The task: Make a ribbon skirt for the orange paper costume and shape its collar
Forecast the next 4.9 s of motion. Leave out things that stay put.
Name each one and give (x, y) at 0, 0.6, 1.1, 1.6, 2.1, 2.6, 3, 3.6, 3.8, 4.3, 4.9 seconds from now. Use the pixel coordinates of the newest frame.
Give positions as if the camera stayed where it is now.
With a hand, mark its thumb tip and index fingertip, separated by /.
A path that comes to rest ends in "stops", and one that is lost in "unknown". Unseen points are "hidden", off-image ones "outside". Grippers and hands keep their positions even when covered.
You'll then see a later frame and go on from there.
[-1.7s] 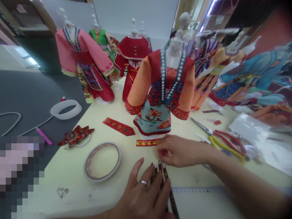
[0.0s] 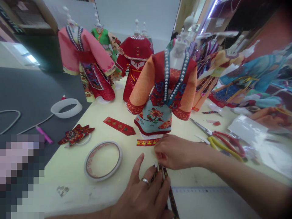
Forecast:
dark patterned ribbon strip: (172, 201) (172, 201) (172, 201) (172, 201) (172, 201) (172, 201) (172, 201) (172, 201) (172, 201) (174, 204) (187, 218)
dark patterned ribbon strip: hidden hidden hidden (150, 214) outside (158, 213) (155, 218) outside (144, 187) stops
left hand: (175, 205)/(171, 179) (174, 208)/(171, 179) (172, 205)/(169, 180) (158, 172)/(159, 172) (156, 165)/(156, 169) (152, 199)/(158, 182) (151, 203)/(155, 185) (158, 208)/(165, 195) (157, 209)/(165, 194) (168, 211)/(171, 199) outside
right hand: (163, 158)/(164, 161) (161, 151)/(162, 154) (161, 173)/(155, 174) (163, 173)/(158, 174) (170, 163)/(156, 160) (176, 164)/(165, 163) (182, 195)/(171, 193) (171, 167)/(168, 168) (171, 166)/(169, 169) (178, 181)/(174, 180) (201, 203)/(189, 205)

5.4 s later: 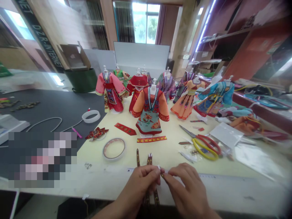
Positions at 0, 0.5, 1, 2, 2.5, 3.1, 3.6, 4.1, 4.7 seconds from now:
dark patterned ribbon strip: (163, 175) (161, 179) (164, 159) (157, 155) stops
left hand: (162, 168)/(160, 184) (166, 161)/(166, 172) (164, 141)/(165, 149) (158, 139)/(159, 143) (159, 142)/(159, 145) (159, 141)/(159, 143) (159, 140)/(158, 143) (158, 141)/(160, 145) (159, 143)/(159, 146)
right hand: (175, 179)/(163, 175) (171, 164)/(168, 159) (162, 137)/(166, 143) (162, 135)/(163, 142) (162, 139)/(163, 144) (164, 139)/(162, 141) (164, 142)/(160, 142) (163, 143)/(159, 143) (164, 142)/(163, 146)

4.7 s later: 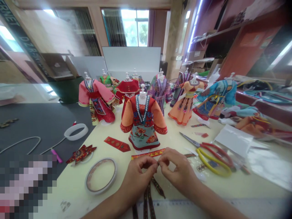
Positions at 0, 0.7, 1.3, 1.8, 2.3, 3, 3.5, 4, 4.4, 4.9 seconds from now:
dark patterned ribbon strip: (156, 184) (153, 183) (147, 186) (148, 184) (145, 180) (158, 193) (167, 209) (166, 213) outside (155, 203)
left hand: (157, 164)/(158, 168) (154, 159)/(153, 164) (155, 159)/(153, 161) (154, 157)/(153, 160) (153, 159)/(153, 161) (157, 164)/(156, 165) (158, 176)/(164, 164) (156, 175)/(161, 162) (154, 168)/(157, 161) (146, 174)/(145, 179)
right hand: (163, 162)/(162, 168) (168, 155)/(170, 161) unknown

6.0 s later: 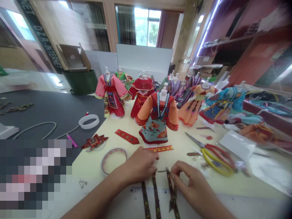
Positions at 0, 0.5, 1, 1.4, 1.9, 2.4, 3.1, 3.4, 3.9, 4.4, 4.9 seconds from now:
dark patterned ribbon strip: (173, 192) (168, 162) (164, 159) (157, 163) (154, 151) (153, 162) (157, 161) (157, 158) (160, 161) (158, 158) (157, 158)
left hand: (154, 165)/(157, 165) (170, 152)/(169, 170) (167, 151)/(170, 154) (167, 148)/(172, 151) (166, 153)/(171, 159) (165, 151)/(170, 154) (166, 150)/(166, 155) (164, 146)/(164, 149) (167, 149)/(166, 147) (163, 144)/(163, 148) (163, 144)/(163, 148)
right hand: (174, 172)/(175, 180) (173, 162)/(171, 167) (170, 163)/(167, 168) (170, 146)/(169, 148) (163, 148)/(161, 149) (167, 145)/(167, 149) (169, 143)/(166, 144) (169, 142)/(166, 141) (168, 143)/(169, 147) (168, 145)/(166, 145) (169, 148)/(163, 145)

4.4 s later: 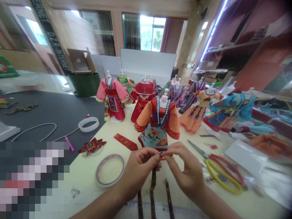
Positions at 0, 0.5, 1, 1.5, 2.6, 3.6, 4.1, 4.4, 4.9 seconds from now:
dark patterned ribbon strip: (154, 175) (153, 174) (160, 164) (154, 176) stops
right hand: (168, 156)/(165, 156) (169, 160)/(162, 157) (167, 159)/(161, 159) (165, 155)/(164, 161) (169, 149)/(168, 159) (168, 157)/(164, 158) (167, 154)/(168, 160) (167, 153)/(168, 159) (169, 157)/(166, 159)

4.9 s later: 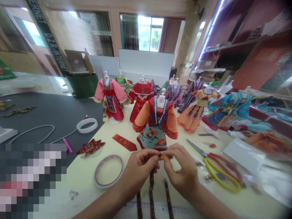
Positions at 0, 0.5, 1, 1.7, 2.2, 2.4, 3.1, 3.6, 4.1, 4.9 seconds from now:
dark patterned ribbon strip: (152, 174) (151, 174) (150, 172) (159, 158) (153, 172) (152, 170) (157, 168) (158, 158) (153, 172) (154, 172)
left hand: (160, 156)/(162, 156) (160, 156)/(162, 154) (159, 151)/(160, 157) (160, 157)/(163, 158) (162, 157)/(160, 155) (160, 155)/(158, 158) (161, 157)/(161, 163) (160, 160)/(161, 166) (160, 155)/(159, 162) (161, 154)/(160, 163)
right hand: (167, 157)/(164, 159) (162, 162)/(158, 158) (163, 159)/(161, 159) (164, 158)/(160, 158) (163, 161)/(157, 158) (166, 157)/(162, 155) (162, 155)/(164, 162) (162, 158)/(164, 165) (162, 151)/(164, 162) (161, 154)/(160, 157)

